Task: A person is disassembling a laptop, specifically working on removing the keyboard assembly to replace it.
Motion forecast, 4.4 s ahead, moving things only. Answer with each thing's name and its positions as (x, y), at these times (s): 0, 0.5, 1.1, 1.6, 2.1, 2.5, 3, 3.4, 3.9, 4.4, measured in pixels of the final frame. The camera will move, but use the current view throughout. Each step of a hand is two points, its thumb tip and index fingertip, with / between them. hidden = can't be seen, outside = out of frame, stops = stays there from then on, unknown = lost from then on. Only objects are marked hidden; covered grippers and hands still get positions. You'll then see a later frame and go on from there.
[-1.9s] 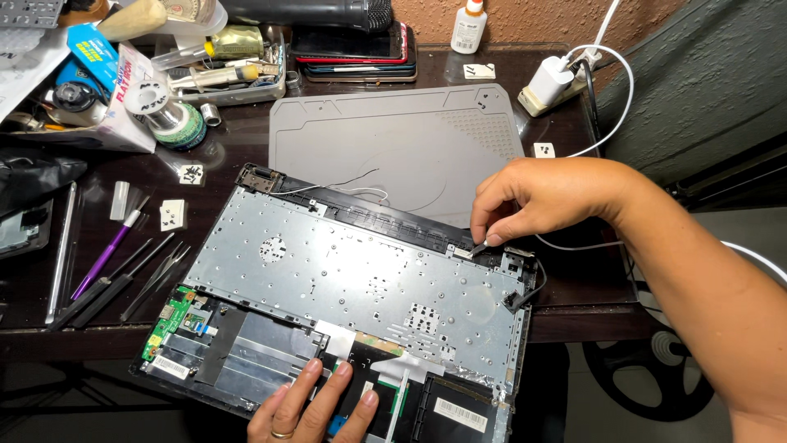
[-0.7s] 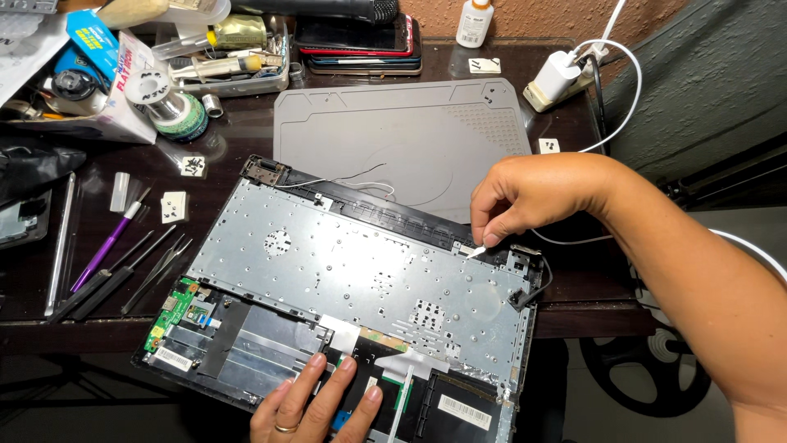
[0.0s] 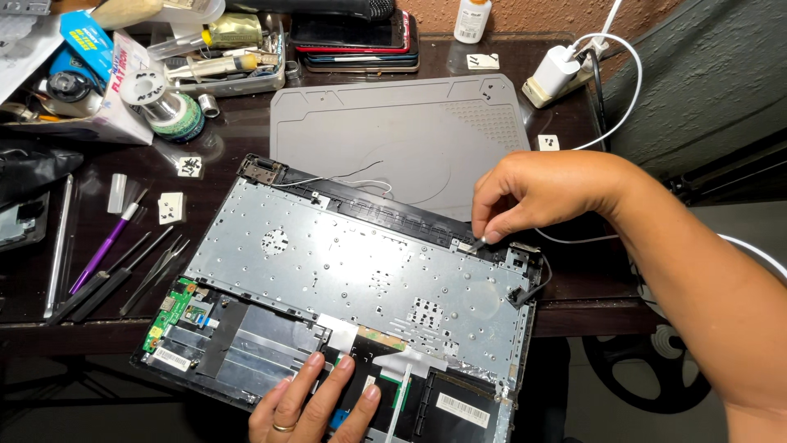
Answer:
small metal blade: (476, 246) (479, 247) (477, 251) (476, 254) (474, 258) (475, 256) (472, 257) (473, 256) (469, 252) (481, 262)
right hand: (491, 243)/(484, 243) (497, 236)/(482, 243) (495, 241)/(482, 248) (531, 275)/(481, 236) (510, 300)/(487, 259) (516, 299)/(488, 258) (508, 294)/(479, 261) (513, 298)/(482, 257) (506, 292)/(483, 256) (501, 281)/(486, 255)

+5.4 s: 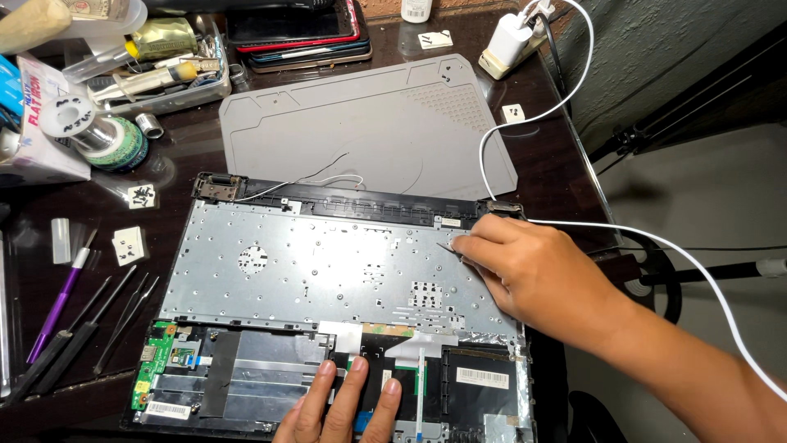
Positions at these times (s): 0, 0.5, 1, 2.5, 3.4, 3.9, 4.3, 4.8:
small metal blade: (448, 249) (463, 233) (460, 226) (466, 230) (449, 227) stops
left hand: (401, 414)/(395, 380) (404, 418)/(394, 379) (409, 415)/(394, 378) (408, 420)/(398, 380) outside/(397, 382) stops
right hand: (482, 258)/(460, 243) (495, 250)/(475, 230) (490, 243)/(470, 227) (479, 243)/(460, 232) (472, 239)/(460, 232) (482, 243)/(458, 231) (488, 248)/(464, 227) (489, 244)/(461, 230)

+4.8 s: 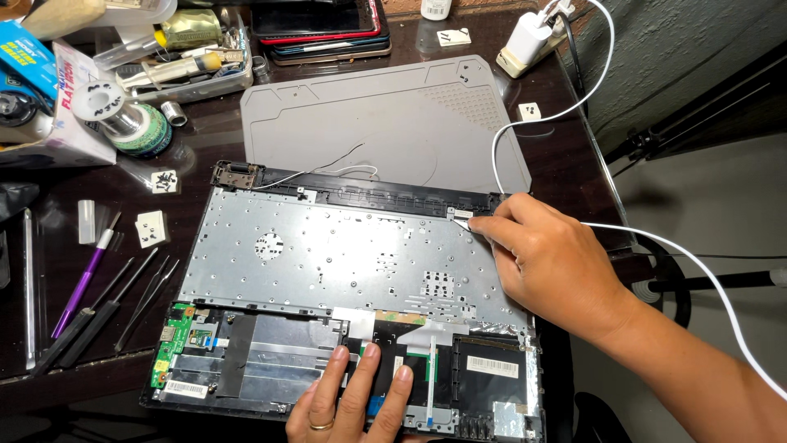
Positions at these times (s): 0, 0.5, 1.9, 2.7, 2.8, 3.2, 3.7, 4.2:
left hand: (435, 437)/(407, 368) (436, 438)/(408, 368) (435, 437)/(408, 367) (436, 430)/(409, 366) (437, 431)/(409, 366) (436, 433)/(409, 366) (431, 429)/(406, 366) (423, 417)/(407, 366)
right hand: (502, 238)/(474, 223) (503, 246)/(473, 225) (503, 236)/(472, 223) (507, 231)/(474, 218) (498, 237)/(469, 224) (497, 211)/(472, 192) (479, 204)/(459, 207) (471, 206)/(463, 212)

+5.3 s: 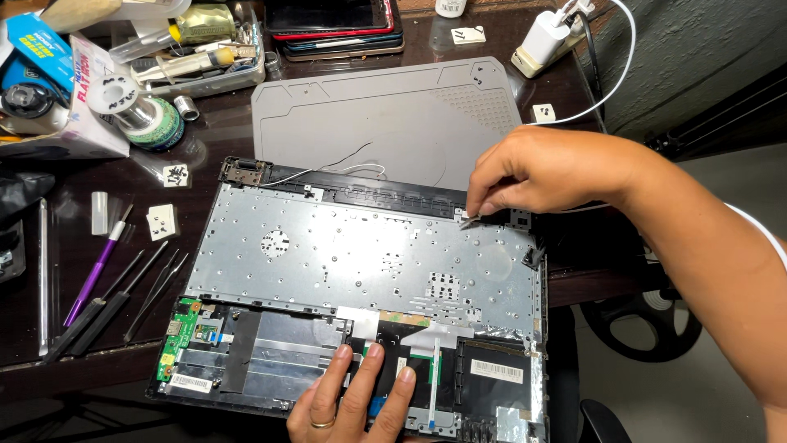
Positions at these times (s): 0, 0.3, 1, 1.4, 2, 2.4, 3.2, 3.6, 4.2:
small metal blade: (469, 221) (462, 179) (465, 223) (462, 229) (491, 240) (509, 244) (475, 264) (487, 265) (559, 246)
left hand: (434, 435)/(412, 369) (434, 431)/(413, 368) (426, 440)/(411, 371) (430, 438)/(411, 371) (434, 437)/(413, 370) (452, 442)/(416, 368) (505, 419)/(440, 314) (507, 402)/(434, 304) (545, 404)/(469, 310)
right hand: (488, 208)/(475, 218) (509, 205)/(469, 192) (512, 261)/(474, 227) (490, 264)/(482, 257) (523, 267)/(499, 237) (550, 271)/(523, 245) (489, 276)/(451, 232) (497, 271)/(462, 251) (585, 263)/(557, 233)

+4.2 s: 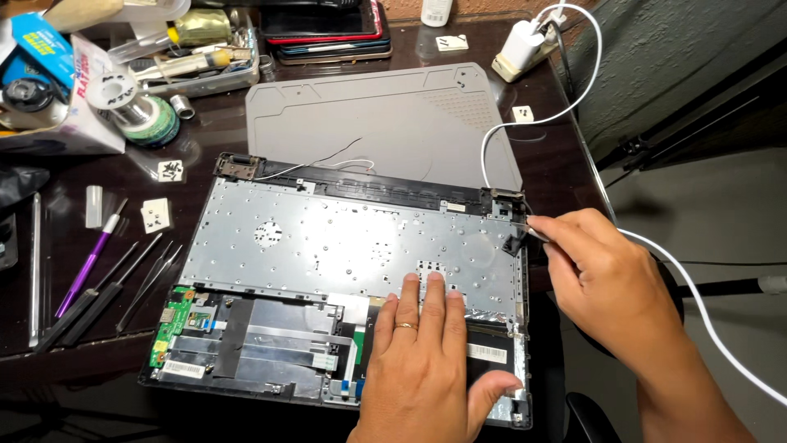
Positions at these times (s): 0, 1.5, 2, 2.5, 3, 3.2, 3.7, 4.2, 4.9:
small metal blade: (535, 234) (486, 222) stops
left hand: (522, 378)/(452, 293) (520, 403)/(459, 295) (525, 394)/(460, 296) (527, 393)/(460, 296) (526, 394)/(459, 296) (527, 394)/(460, 296) (531, 437)/(460, 296) (479, 384)/(467, 296) (483, 403)/(468, 295)
right hand: (558, 249)/(532, 221) (524, 248)/(491, 224) (526, 253)/(492, 220) (515, 244)/(490, 216) (516, 254)/(496, 225) (512, 256)/(495, 225) (509, 254)/(493, 224) (512, 236)/(490, 221) (510, 235)/(490, 218)

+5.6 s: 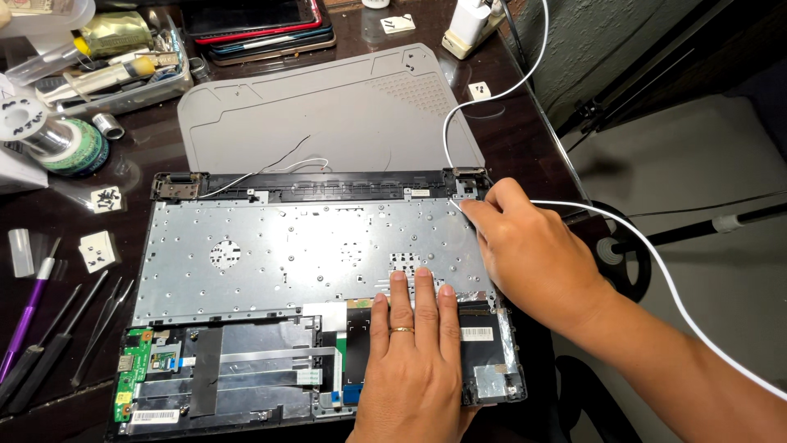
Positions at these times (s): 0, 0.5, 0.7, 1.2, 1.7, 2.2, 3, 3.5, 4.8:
small metal blade: (456, 206) (455, 206) (460, 205) (458, 202) (458, 205) (458, 204) (454, 207) (466, 220) (461, 206)
left hand: (480, 393)/(449, 287) (476, 386)/(447, 286) (480, 393)/(448, 286) (474, 369)/(448, 288) (465, 361)/(447, 287) (461, 355)/(448, 287) (468, 362)/(446, 288) (468, 368)/(445, 286) (449, 331)/(448, 283)
right hand: (484, 232)/(467, 207) (487, 236)/(466, 208) (485, 236)/(467, 204) (485, 233)/(466, 207) (483, 224)/(466, 203) (495, 231)/(469, 203) (487, 240)/(462, 215) (476, 243)/(463, 223) (489, 223)/(469, 205)

